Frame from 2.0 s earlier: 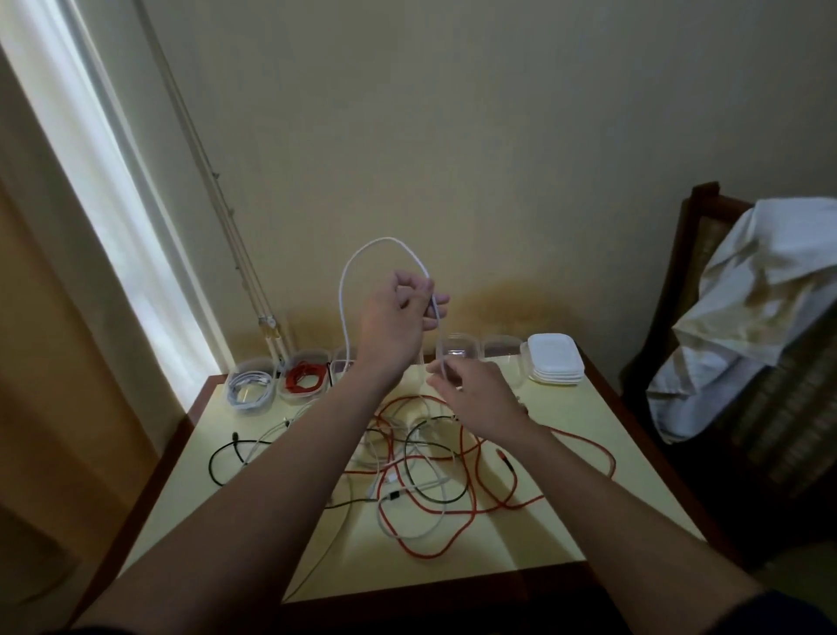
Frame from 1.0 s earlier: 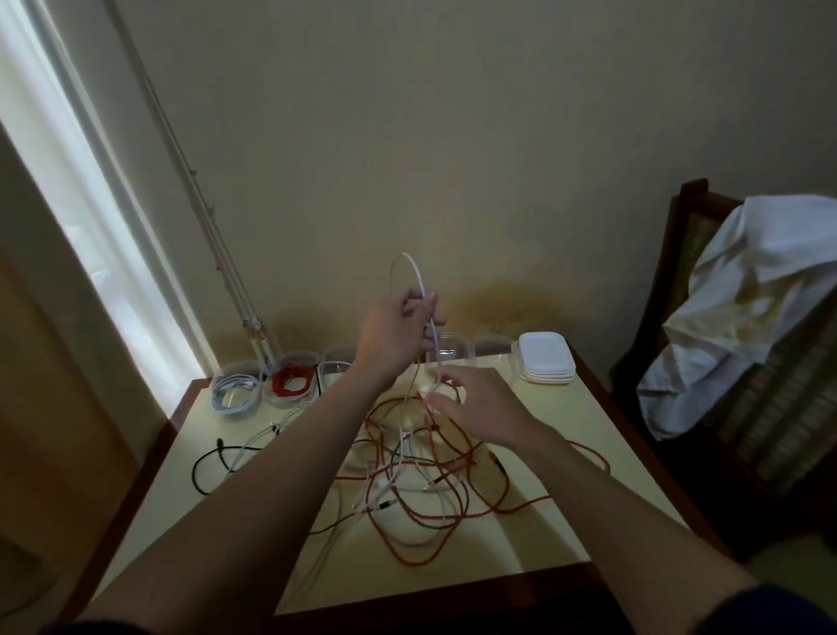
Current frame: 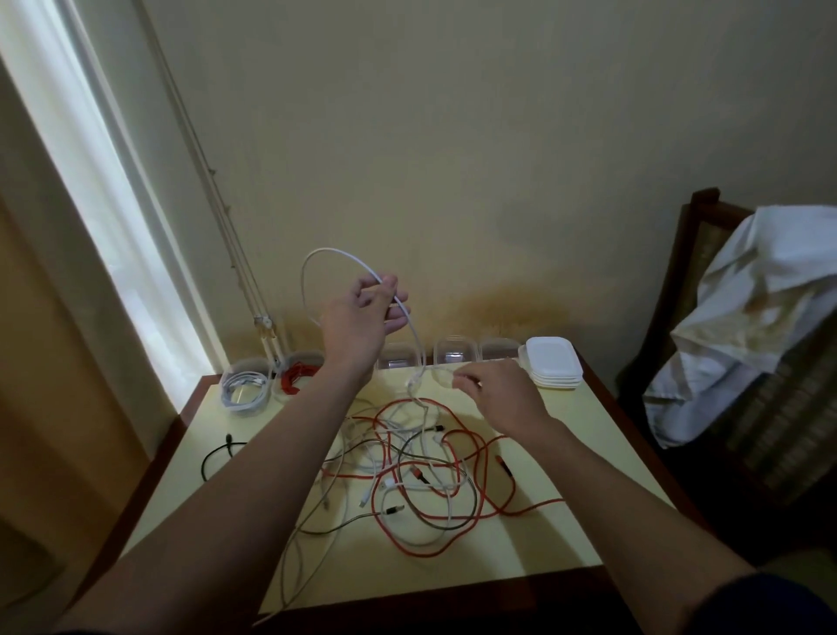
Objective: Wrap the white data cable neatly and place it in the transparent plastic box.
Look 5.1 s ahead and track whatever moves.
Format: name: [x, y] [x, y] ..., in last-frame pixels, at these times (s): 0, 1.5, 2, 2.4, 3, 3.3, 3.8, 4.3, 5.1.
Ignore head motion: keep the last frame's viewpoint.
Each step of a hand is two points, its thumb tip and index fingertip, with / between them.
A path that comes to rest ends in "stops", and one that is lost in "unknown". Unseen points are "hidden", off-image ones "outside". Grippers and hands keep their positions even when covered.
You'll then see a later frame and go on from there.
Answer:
white data cable: [399, 301] [418, 312] [372, 375] [415, 369] [392, 332] [349, 310] [360, 339] [402, 396] [391, 361]
left hand: [390, 277]/[393, 284] [383, 298]/[387, 313] [357, 308]/[379, 317] [400, 326]/[397, 368] [362, 309]/[336, 332] [296, 289]/[272, 317] [303, 282]/[328, 298] [398, 371]/[390, 396] [361, 319]/[331, 348]
right hand: [453, 376]/[451, 379] [450, 325]/[451, 372] [415, 379]/[423, 389] [418, 334]/[414, 351] [454, 325]/[464, 360] [459, 360]/[470, 363] [420, 383]/[423, 394] [402, 329]/[403, 348] [430, 343]/[448, 363]

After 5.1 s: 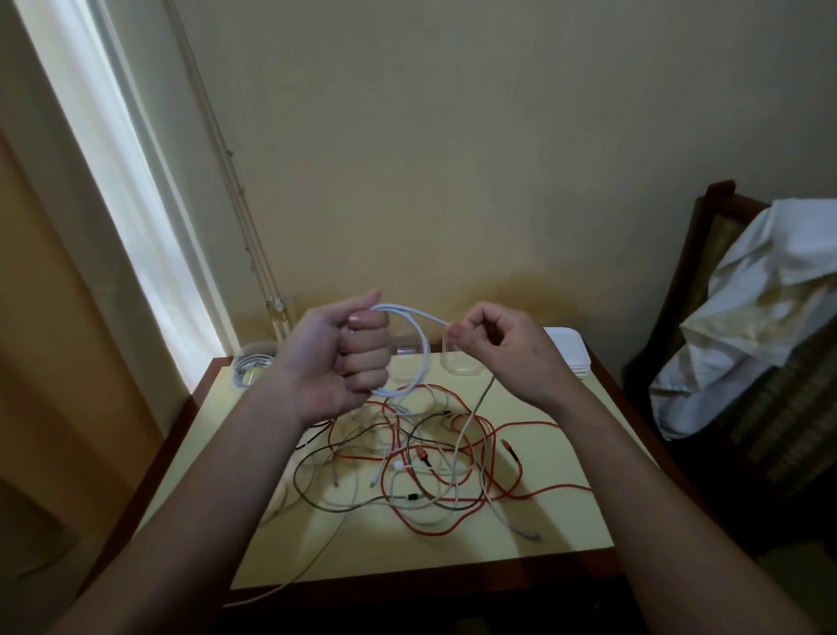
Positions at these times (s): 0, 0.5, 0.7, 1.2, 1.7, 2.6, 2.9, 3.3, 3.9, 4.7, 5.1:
white data cable: [412, 340] [352, 291] [311, 269] [385, 311] [338, 312] [420, 402] [412, 369] [315, 282] [348, 332] [411, 388] [404, 384]
left hand: [383, 299]/[355, 326] [298, 275]/[279, 284] [264, 261]/[238, 272] [344, 294]/[325, 299] [327, 282]/[326, 288] [409, 319]/[431, 334] [388, 309]/[421, 322] [261, 238]/[283, 231] [326, 287]/[350, 276] [397, 324]/[421, 331] [379, 315]/[405, 315]
right hand: [449, 324]/[467, 344] [470, 350]/[477, 355] [465, 382]/[472, 380] [421, 339]/[419, 350] [446, 366]/[453, 383] [421, 319]/[438, 359] [435, 316]/[456, 357] [476, 336]/[488, 360] [435, 355]/[443, 369] [416, 321]/[395, 336] [411, 322]/[403, 372]

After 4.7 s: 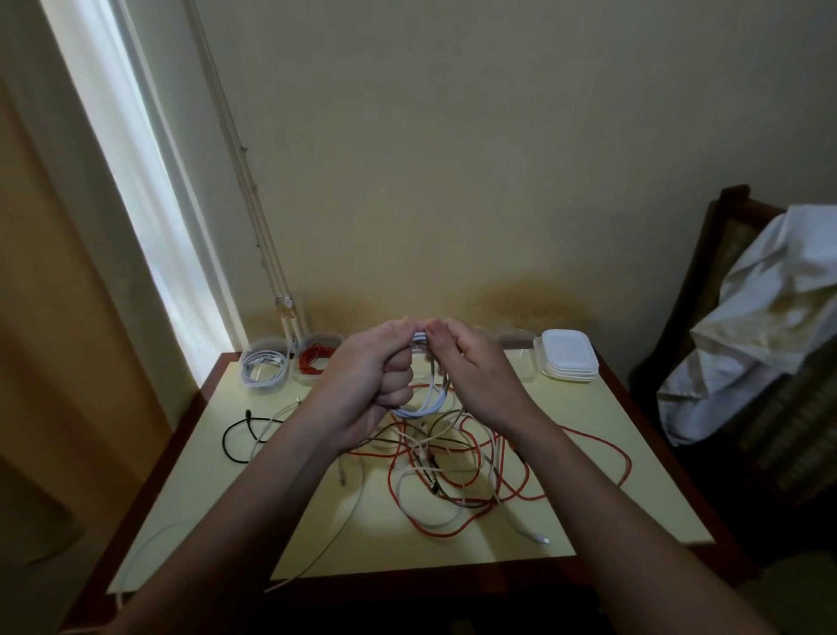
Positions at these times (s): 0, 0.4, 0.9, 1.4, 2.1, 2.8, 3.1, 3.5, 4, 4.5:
white data cable: [424, 386] [417, 382] [380, 336] [365, 314] [360, 335] [413, 384] [407, 377] [415, 376] [428, 393] [422, 379]
left hand: [411, 322]/[434, 330] [393, 313]/[419, 314] [344, 282]/[366, 284] [324, 269]/[349, 270] [347, 307]/[361, 283] [409, 345]/[433, 342] [389, 337]/[415, 330] [388, 336]/[419, 327] [407, 354]/[440, 344] [400, 334]/[425, 334]
right hand: [430, 320]/[409, 334] [426, 321]/[416, 371] [379, 422]/[391, 425] [470, 278]/[459, 291] [441, 386]/[445, 407] [432, 356]/[438, 359] [447, 382]/[446, 391] [459, 355]/[462, 359] [482, 333]/[484, 338] [433, 366]/[408, 373]

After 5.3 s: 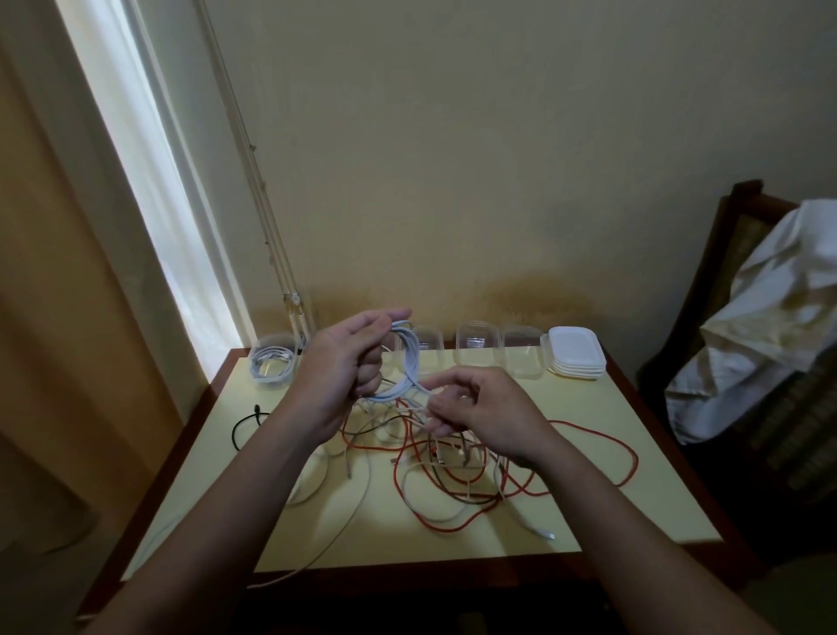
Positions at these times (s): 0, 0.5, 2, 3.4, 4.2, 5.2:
white data cable: [396, 363] [419, 357] [435, 354] [426, 359] [449, 379] [433, 399]
left hand: [383, 322]/[406, 315] [388, 315]/[412, 301] [397, 336]/[427, 355] [387, 322]/[415, 315] [418, 371]/[430, 356] [418, 354]/[432, 349]
right hand: [433, 401]/[426, 388] [477, 365]/[473, 359] [434, 369]/[431, 346] [452, 395]/[444, 392] [466, 375]/[449, 361] [423, 415]/[436, 405]

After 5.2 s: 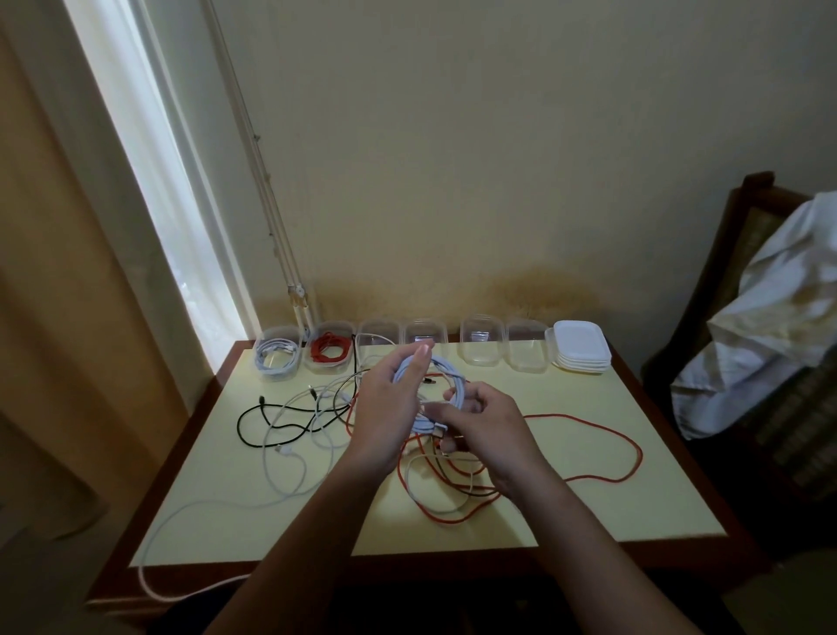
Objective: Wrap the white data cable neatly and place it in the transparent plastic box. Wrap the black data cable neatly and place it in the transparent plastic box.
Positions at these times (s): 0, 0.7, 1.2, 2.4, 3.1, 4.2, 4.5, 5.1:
white data cable: [438, 390] [433, 379] [393, 394] [331, 342] stops
black data cable: [450, 465] [450, 465] [450, 465] [450, 465] [450, 465] [417, 288] [451, 293] [447, 290]
left hand: [423, 345]/[437, 340] [397, 328]/[411, 335] [359, 366]/[379, 362] [341, 394]/[323, 363] [343, 395]/[322, 365] [409, 297]/[410, 288] [435, 342]/[428, 356] [419, 288]/[402, 319]
right hand: [427, 406]/[441, 396] [465, 394]/[446, 378] [413, 405]/[398, 400] [340, 322]/[337, 321] [327, 346]/[336, 323] [447, 329]/[444, 344] [456, 318]/[446, 340] [454, 304]/[456, 353]

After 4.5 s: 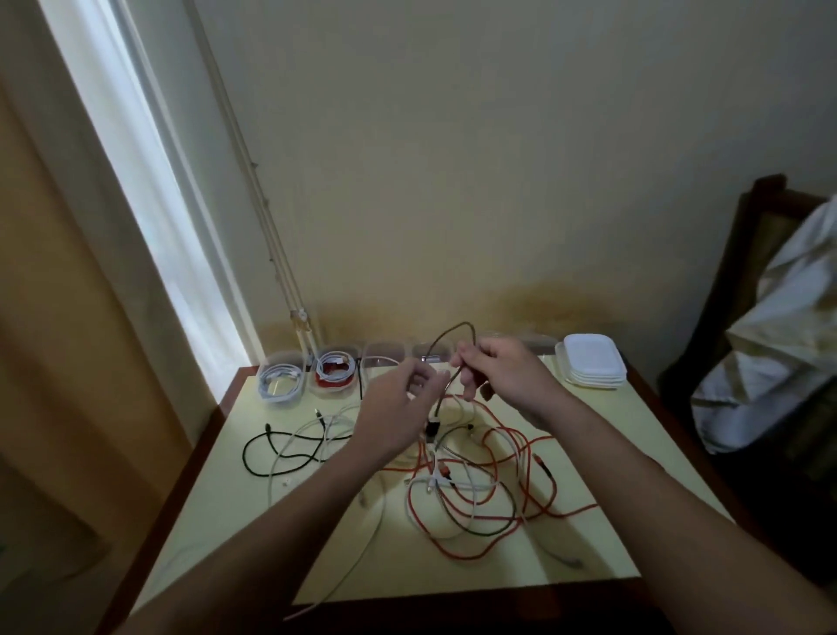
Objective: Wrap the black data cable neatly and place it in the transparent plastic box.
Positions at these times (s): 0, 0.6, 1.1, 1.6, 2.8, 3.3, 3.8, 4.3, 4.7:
black data cable: [458, 330] [441, 335] [395, 333] [432, 384] [339, 295] [381, 396] [451, 405] [456, 402] [440, 415]
left hand: [442, 370]/[435, 384] [422, 316]/[406, 351] [298, 304]/[278, 314] [437, 380]/[446, 407] [271, 293]/[245, 328] [351, 312]/[370, 337] [445, 377]/[443, 397] [426, 352]/[422, 393] [409, 366]/[395, 412]
right hand: [463, 343]/[453, 367] [460, 332]/[464, 383] [490, 378]/[494, 390] [445, 360]/[457, 378] [497, 358]/[516, 384] [471, 380]/[475, 401] [458, 328]/[474, 355] [444, 349]/[457, 368] [449, 394]/[434, 375]

